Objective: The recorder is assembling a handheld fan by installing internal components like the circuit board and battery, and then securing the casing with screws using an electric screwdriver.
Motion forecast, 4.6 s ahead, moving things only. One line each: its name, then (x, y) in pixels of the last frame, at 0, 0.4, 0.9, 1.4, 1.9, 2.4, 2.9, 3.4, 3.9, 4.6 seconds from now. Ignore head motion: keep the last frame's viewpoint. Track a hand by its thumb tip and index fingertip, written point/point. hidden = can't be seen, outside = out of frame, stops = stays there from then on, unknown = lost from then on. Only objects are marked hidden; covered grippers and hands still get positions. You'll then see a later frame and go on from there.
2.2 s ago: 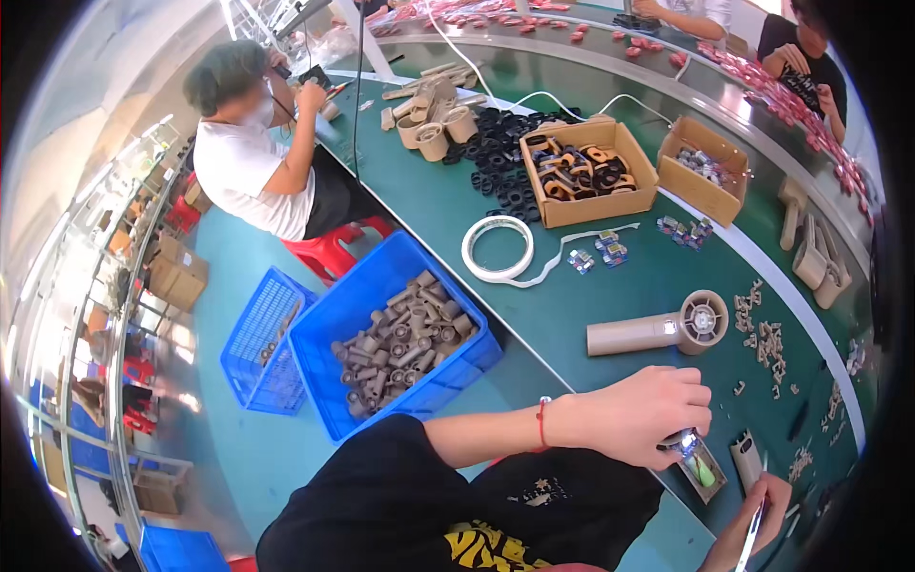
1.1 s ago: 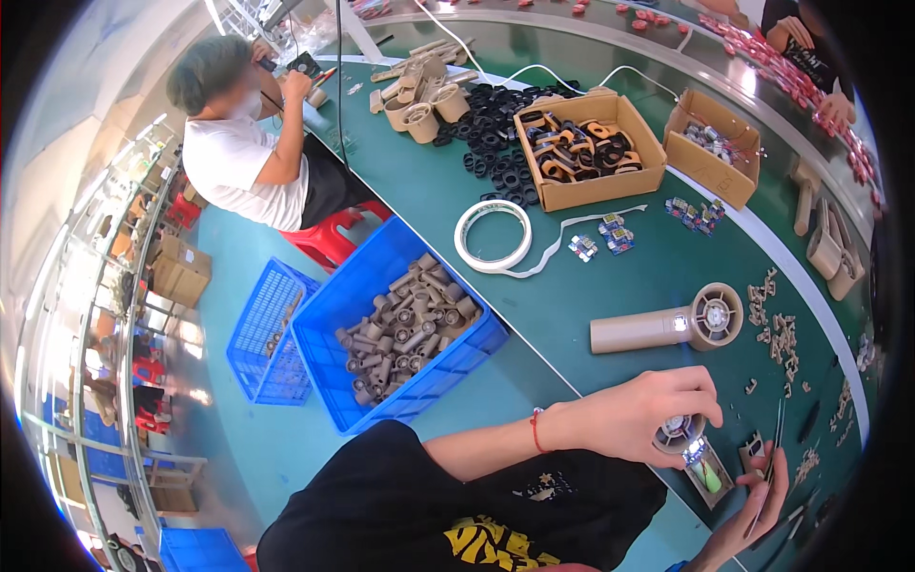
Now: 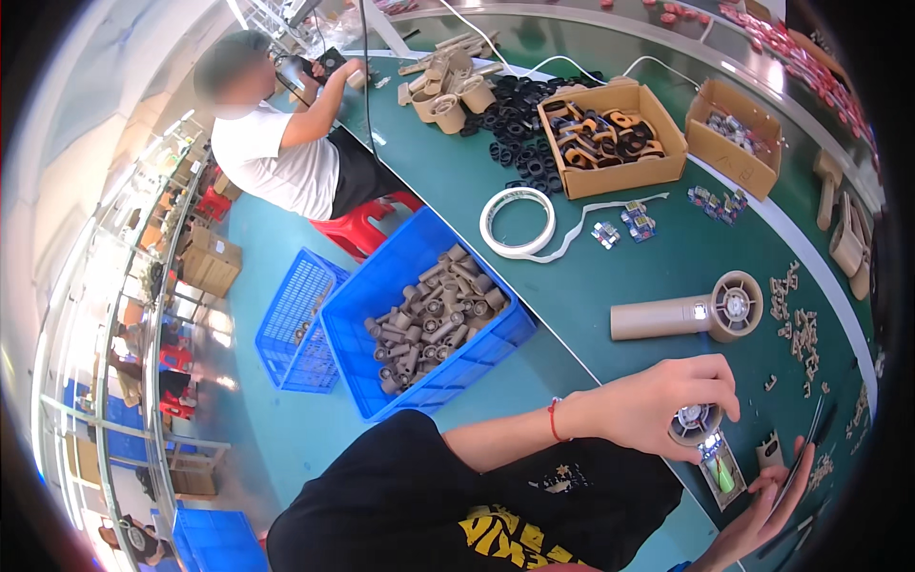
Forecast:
open beige fan body with green battery: (709, 448) (705, 429) (706, 420) stops
metal tweezers: (801, 455) (782, 448) (765, 445) (773, 427) (769, 422) (773, 417) (778, 432) (775, 480) (768, 474) (742, 500)
small black oval display cover: hidden hidden hidden (429, 159) (428, 159) (586, 326) (698, 451) (724, 480) (732, 485) (728, 514)
left hand: (692, 457)/(729, 418) (679, 437)/(722, 388) (573, 305)/(577, 273) (454, 218)/(448, 205) (430, 161)/(426, 156) (535, 310)/(579, 304) (632, 413)/(669, 399) (686, 467)/(676, 419) (689, 473)/(711, 448) (667, 326)/(669, 287)
right hand: (780, 478)/(812, 441) (761, 469)/(793, 431) (752, 459)/(774, 427) (761, 464)/(779, 427) (765, 463)/(774, 429) (766, 459)/(777, 426) (764, 462)/(793, 428) (776, 488)/(791, 454) (724, 491)/(724, 483) (732, 494)/(712, 502)

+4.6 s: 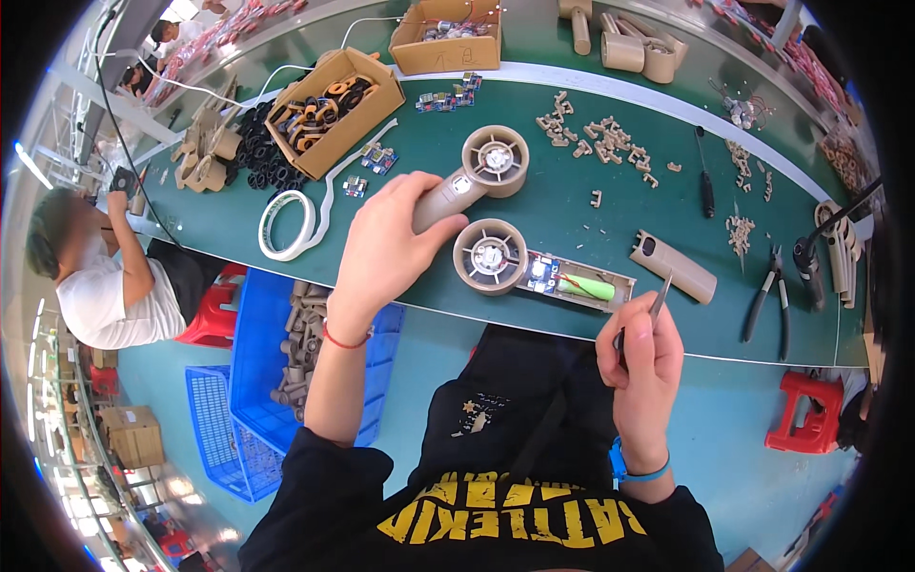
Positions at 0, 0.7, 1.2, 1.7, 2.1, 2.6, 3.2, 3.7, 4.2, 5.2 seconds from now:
closed beige handheld fan: (457, 189) (590, 308) (596, 308) (601, 309) (590, 304) (515, 348) (544, 406) (556, 489) (550, 487) (549, 484)
metal tweezers: (653, 312) (700, 347) (706, 357) (719, 335) (718, 339) (769, 383) (632, 421) (605, 489) (597, 496) (597, 491)
small black oval display cover: (592, 329) (626, 355) (645, 352) (665, 340) (655, 343) (715, 387) (553, 426) hidden hidden hidden
left hand: (458, 222)/(441, 191) (588, 363)/(566, 287) (591, 368)/(562, 289) (579, 371)/(559, 285) (568, 365)/(544, 279) (441, 446)/(378, 340) (550, 332)/(576, 322) (566, 455)/(575, 441) (551, 475)/(562, 468) (553, 473)/(551, 481)
right hand: (634, 314)/(622, 335) (621, 359)/(638, 327) (642, 363)/(654, 338) (671, 354)/(670, 322) (659, 361)/(665, 319) (723, 398)/(733, 369) (569, 435)/(582, 414) (560, 510)/(566, 498) (548, 517)/(557, 500) (554, 512)/(555, 497)

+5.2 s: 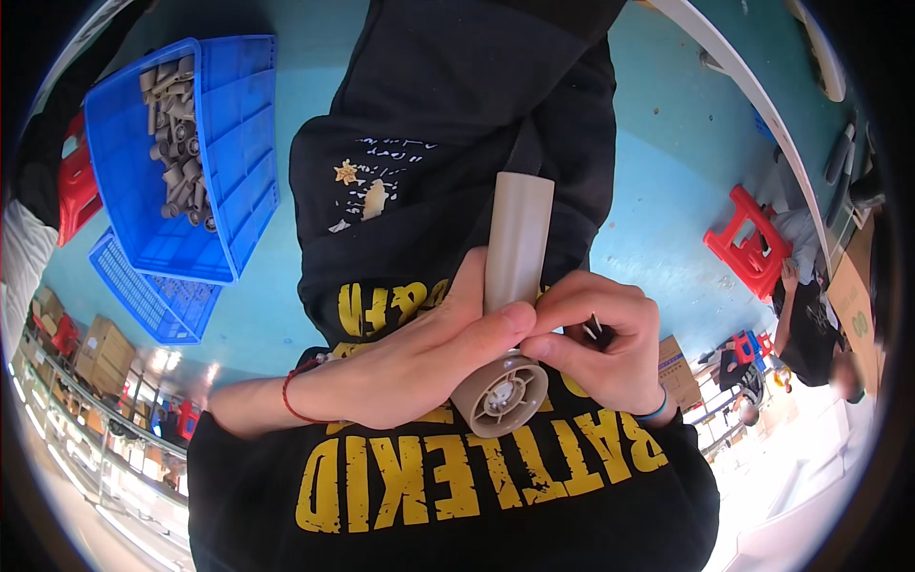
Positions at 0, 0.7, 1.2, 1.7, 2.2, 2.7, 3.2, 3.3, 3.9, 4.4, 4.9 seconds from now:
closed beige handheld fan: (510, 303) (508, 305) (556, 184) (546, 139) (545, 166) hidden hidden hidden hidden hidden hidden
metal tweezers: (593, 330) (585, 355) (627, 247) hidden hidden hidden (836, 143) (831, 141) (821, 157) (842, 214) (854, 267)
left hand: (525, 306)/(511, 287) (517, 360)/(525, 259) (494, 204)/(567, 107) (481, 182)/(556, 103) (483, 185)/(558, 111) (793, 280)/(865, 229) unknown
right hand: (522, 356)/(523, 335) (551, 377)/(526, 347) (593, 275)/(569, 227) (572, 199)/(571, 172) (566, 198)/(550, 171) (837, 285)/(855, 260) (852, 188)/(852, 164) (848, 187)/(850, 165) (839, 201)/(840, 178) (830, 215)/(833, 184) (852, 248)/(846, 223)

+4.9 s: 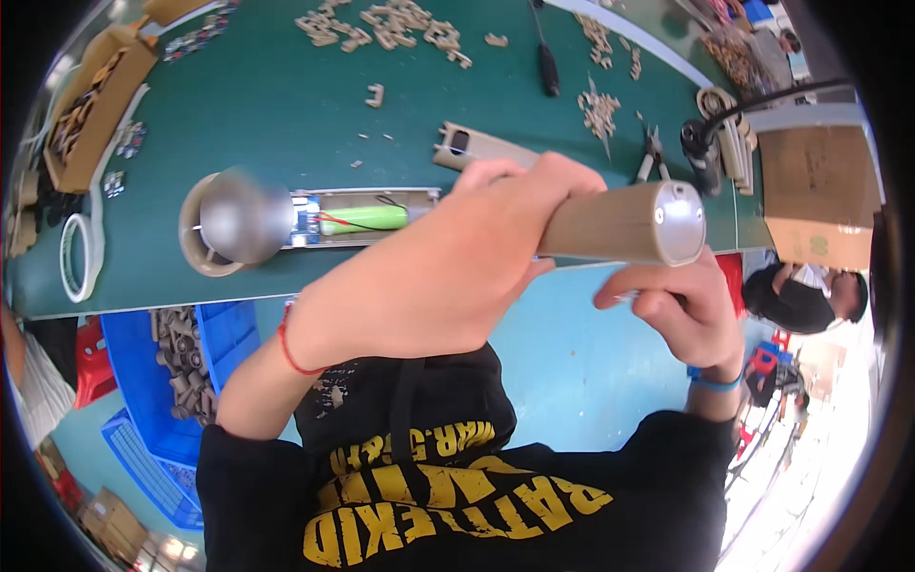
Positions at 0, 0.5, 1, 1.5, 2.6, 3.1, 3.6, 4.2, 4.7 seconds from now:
closed beige handheld fan: (589, 225) (211, 139) (32, 293) (23, 275) stops
metal tweezers: (636, 296) (651, 216) (598, 154) (601, 163) (625, 149) (571, 141) (548, 149) stops
black electric screwdriver: (702, 153) (702, 153) (702, 153) (702, 153) (702, 153) (702, 153) (702, 153) (718, 139) hidden
left hand: (543, 264)/(592, 198) (65, 274)/(100, 32) (20, 277)/(26, 268) unknown
right hand: (616, 291)/(598, 283) (653, 200)/(625, 200) (614, 159)/(586, 162) (623, 181)/(592, 186) (627, 166)/(627, 141) (602, 173)/(596, 138) (646, 157)/(647, 130) (700, 136)/(710, 115) unknown

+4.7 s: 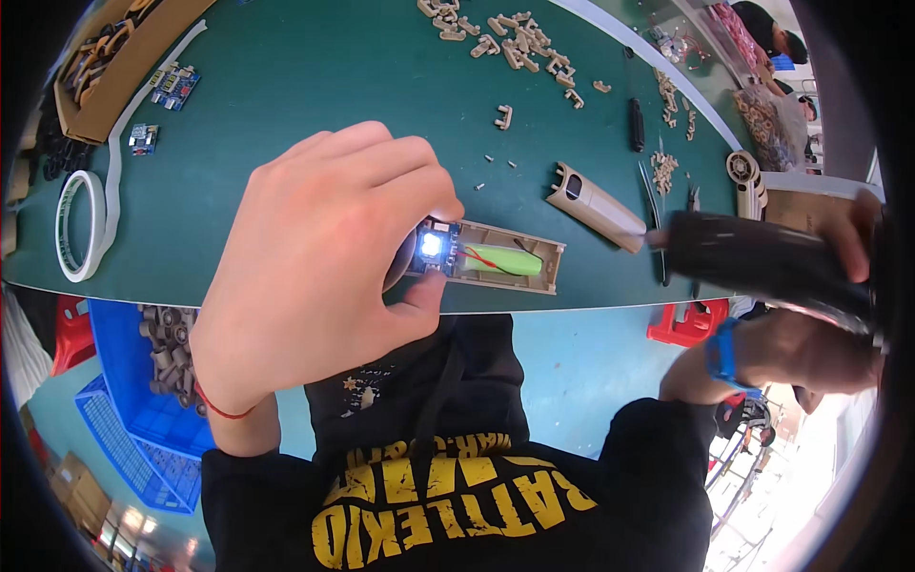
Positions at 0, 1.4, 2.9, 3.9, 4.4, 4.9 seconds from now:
open beige fan body with green battery: (439, 247) (441, 233) (450, 247) (467, 252) (454, 245) (451, 241)
black electric screwdriver: hidden (778, 294) (743, 407) (606, 362) (616, 445) hidden
left hand: (400, 270)/(431, 222) (465, 254)/(480, 227) (432, 270)/(465, 203) (438, 252)/(477, 191) (434, 259)/(480, 179) (433, 260)/(463, 192)

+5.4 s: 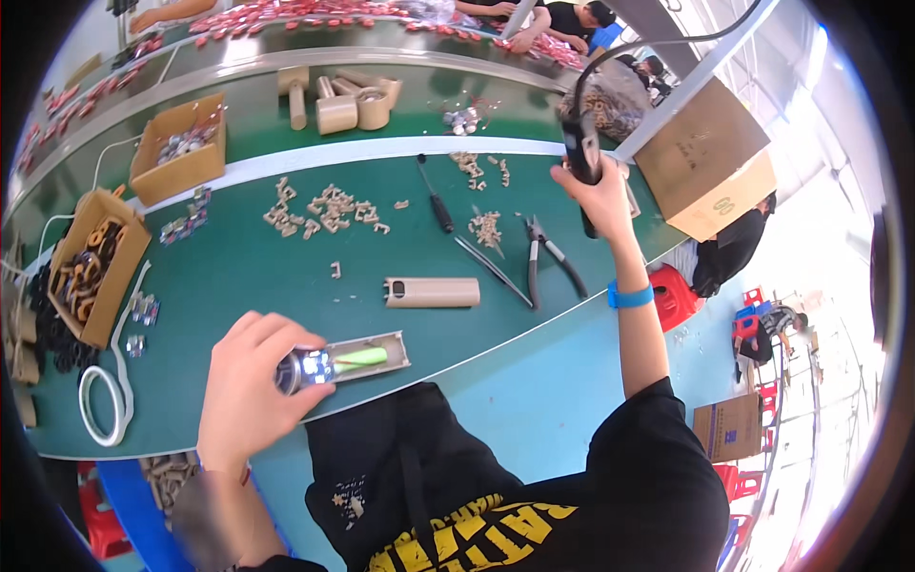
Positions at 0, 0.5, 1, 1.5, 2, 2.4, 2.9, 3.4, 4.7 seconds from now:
black electric screwdriver: (583, 160) (585, 233) stops
beige handle cover: (432, 293) (432, 293) (427, 284) (449, 291) (447, 287) (445, 293) (467, 302) (455, 291) (348, 364)
left hand: (321, 390)/(315, 352) (323, 400)/(314, 356) (323, 365)/(313, 336) (333, 368)/(325, 353) unknown
right hand: (555, 172)/(569, 163) (525, 233)/(542, 197) (424, 299)/(409, 264) (435, 255)/(414, 266) (436, 251)/(419, 260) (432, 268)/(415, 277) (448, 273)/(437, 286) (437, 262)/(417, 277) (355, 390)/(328, 347)

